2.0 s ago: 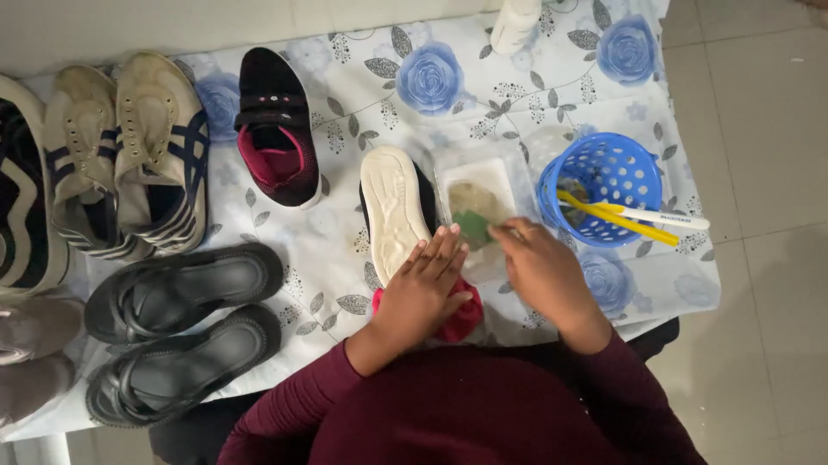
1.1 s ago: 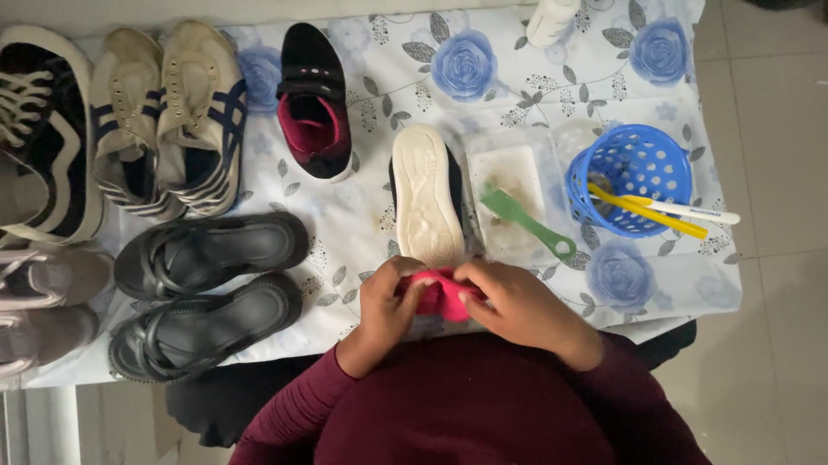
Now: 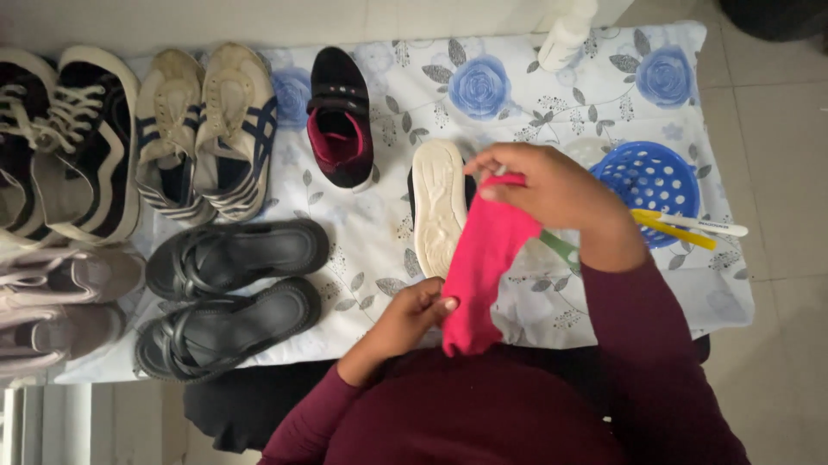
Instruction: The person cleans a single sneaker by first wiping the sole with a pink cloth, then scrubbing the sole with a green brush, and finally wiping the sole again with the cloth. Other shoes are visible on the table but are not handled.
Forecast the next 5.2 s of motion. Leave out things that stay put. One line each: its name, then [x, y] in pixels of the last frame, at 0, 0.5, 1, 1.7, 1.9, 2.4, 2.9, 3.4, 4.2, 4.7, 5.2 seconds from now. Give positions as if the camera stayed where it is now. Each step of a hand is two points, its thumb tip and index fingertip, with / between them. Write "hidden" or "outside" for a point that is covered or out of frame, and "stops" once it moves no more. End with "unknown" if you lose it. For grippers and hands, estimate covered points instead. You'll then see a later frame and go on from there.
pink cloth: [485, 265] [443, 226] [448, 226] [440, 220] [448, 216] [440, 215] [440, 188] [438, 192] [447, 201] [443, 223] [440, 217]
left hand: [456, 305]/[458, 304] [434, 262]/[409, 252] [477, 264]/[450, 220] [478, 293]/[453, 235] [486, 275]/[442, 213] [485, 300]/[464, 233] [481, 289]/[459, 236] [484, 301]/[458, 240] [483, 298]/[458, 247] [492, 319]/[461, 244] [496, 305]/[468, 228]
right hand: [476, 201]/[469, 173] [407, 148]/[404, 142] [393, 179]/[412, 128] [383, 185]/[416, 124] [385, 181]/[413, 126] [390, 194]/[417, 145] [406, 217]/[426, 182] [409, 232]/[429, 186] [380, 227]/[412, 148] [381, 200]/[404, 143] [382, 195]/[391, 142]

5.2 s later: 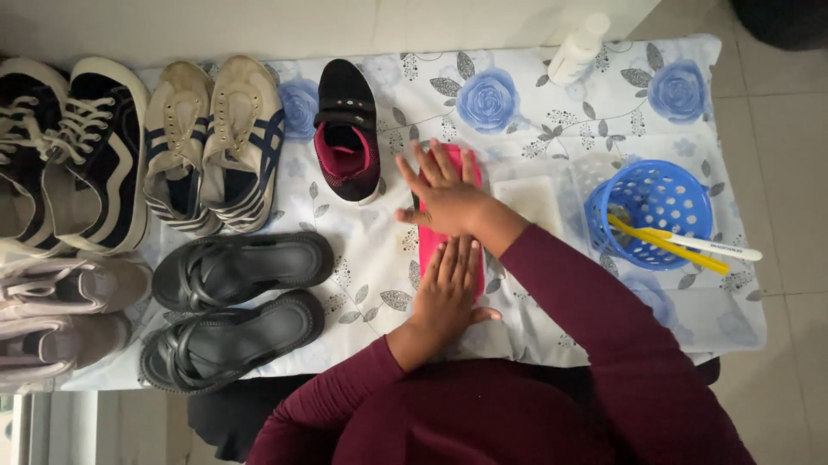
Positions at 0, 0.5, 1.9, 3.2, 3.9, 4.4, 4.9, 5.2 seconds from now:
pink cloth: [446, 232] [449, 212] [454, 208] [479, 304] [488, 310] [492, 306] stops
green brush: [525, 232] [525, 232] [525, 232] [525, 232] [525, 232] [525, 232] [603, 256] [584, 248]
black sneaker with white sole: hidden hidden [440, 184] [455, 222] stops
left hand: [501, 324]/[474, 246] [488, 336]/[468, 258] [484, 302]/[437, 249] [479, 317]/[470, 295] [491, 337]/[481, 320] [502, 339]/[505, 311] [533, 319]/[523, 289] [543, 309]/[526, 284]
right hand: [388, 213]/[397, 158] [398, 240]/[398, 187] [431, 222]/[426, 222] [483, 325]/[478, 299] [512, 332]/[497, 316] [528, 320]/[524, 322] [558, 282]/[561, 274] [556, 268]/[548, 248]

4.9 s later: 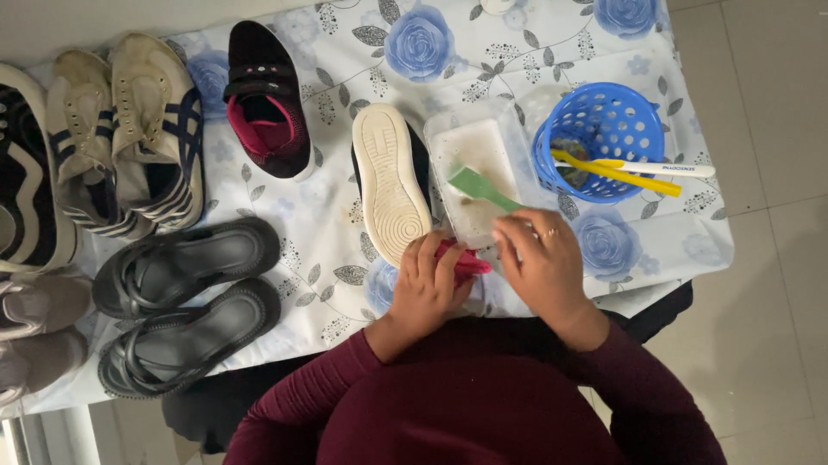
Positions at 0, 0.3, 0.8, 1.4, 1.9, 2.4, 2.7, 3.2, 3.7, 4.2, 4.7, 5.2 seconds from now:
green brush: [494, 196] [493, 188] [514, 184] [560, 172] [559, 182] [521, 189] [491, 207] [473, 214] [355, 226] [324, 217] [298, 187] [255, 187]
left hand: [478, 272]/[461, 244] [483, 261]/[463, 237] [472, 246]/[453, 220] [474, 242]/[455, 197] [466, 247]/[449, 191] [474, 249]/[434, 205] [478, 277]/[450, 230] [438, 256]/[403, 206] [356, 184]/[369, 154] [322, 179]/[384, 129] [371, 160]/[385, 143] [372, 158]/[388, 141]
right hand: [495, 231]/[497, 222] [497, 215]/[486, 196] [511, 232]/[488, 207] [511, 245]/[490, 212] [513, 260]/[486, 212] [506, 259]/[478, 210] [504, 247]/[497, 191] [488, 217]/[477, 216] [482, 226]/[429, 187] [430, 219]/[383, 197] [447, 196]/[397, 170] [441, 219]/[382, 199]

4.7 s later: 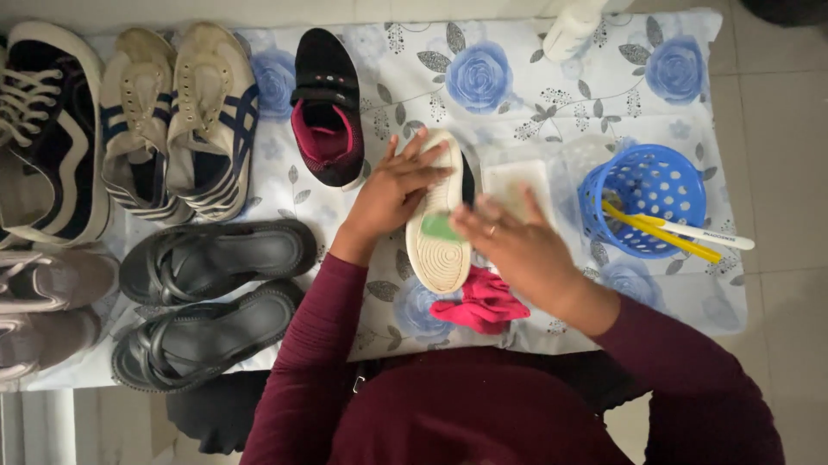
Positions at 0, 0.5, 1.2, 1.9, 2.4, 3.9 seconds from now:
green brush: [449, 229] [433, 230] [428, 235] [429, 252] [437, 224] [448, 247]
left hand: [429, 183]/[448, 170] [428, 181]/[449, 168] [425, 174]/[443, 161] [436, 187]/[443, 163] [433, 181]/[445, 161] [444, 191]/[446, 161]
right hand: [498, 230]/[455, 198] [489, 251]/[438, 224] [479, 260]/[430, 243] [479, 268]/[434, 258] [485, 235]/[438, 223] [502, 259]/[452, 248]

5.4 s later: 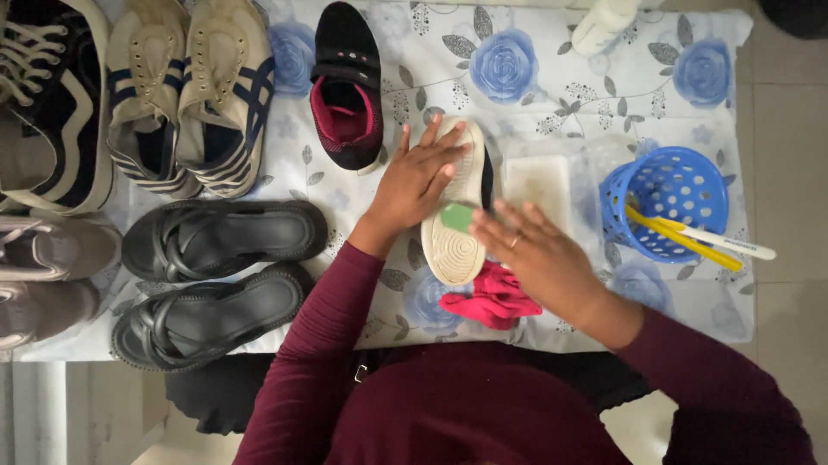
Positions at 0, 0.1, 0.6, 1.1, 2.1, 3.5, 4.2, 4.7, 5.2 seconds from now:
green brush: [467, 220] [482, 194] [446, 228] [480, 198] [480, 204] [474, 265] [471, 227] [452, 236] [449, 264]
left hand: [453, 167]/[470, 146] [452, 168]/[472, 147] [444, 188]/[469, 145] [462, 178]/[472, 146] stops
right hand: [515, 254]/[472, 228] [530, 232]/[487, 198] [488, 247]/[453, 230] [531, 218]/[488, 195] [528, 241]/[485, 210] [528, 293]/[472, 268] [511, 257]/[474, 229] [495, 254]/[462, 237] [490, 265]/[453, 258]

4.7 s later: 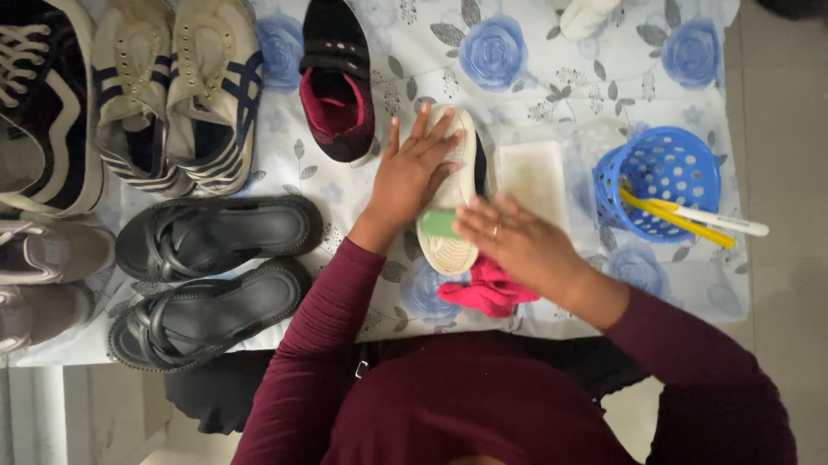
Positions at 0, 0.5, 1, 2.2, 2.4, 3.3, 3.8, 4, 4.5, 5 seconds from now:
green brush: [448, 225] [445, 253] [454, 256] [468, 276] [467, 274] [479, 268] [474, 274] [528, 186] [540, 203] [538, 224]
left hand: [456, 168]/[460, 132] [456, 168]/[461, 134] [457, 169]/[463, 134] [456, 169]/[461, 134] [456, 167]/[461, 130] [457, 169]/[463, 134] [457, 167]/[461, 133] [457, 169]/[464, 133] [469, 175]/[467, 149] [465, 172]/[466, 151]
right hand: [491, 241]/[457, 224] [486, 252]/[449, 246] [487, 249]/[459, 245] [503, 265]/[470, 270] [499, 265]/[467, 267] [508, 251]/[475, 259] [494, 272]/[476, 266] [580, 198]/[533, 178] [565, 246]/[547, 213] [551, 259]/[541, 250]

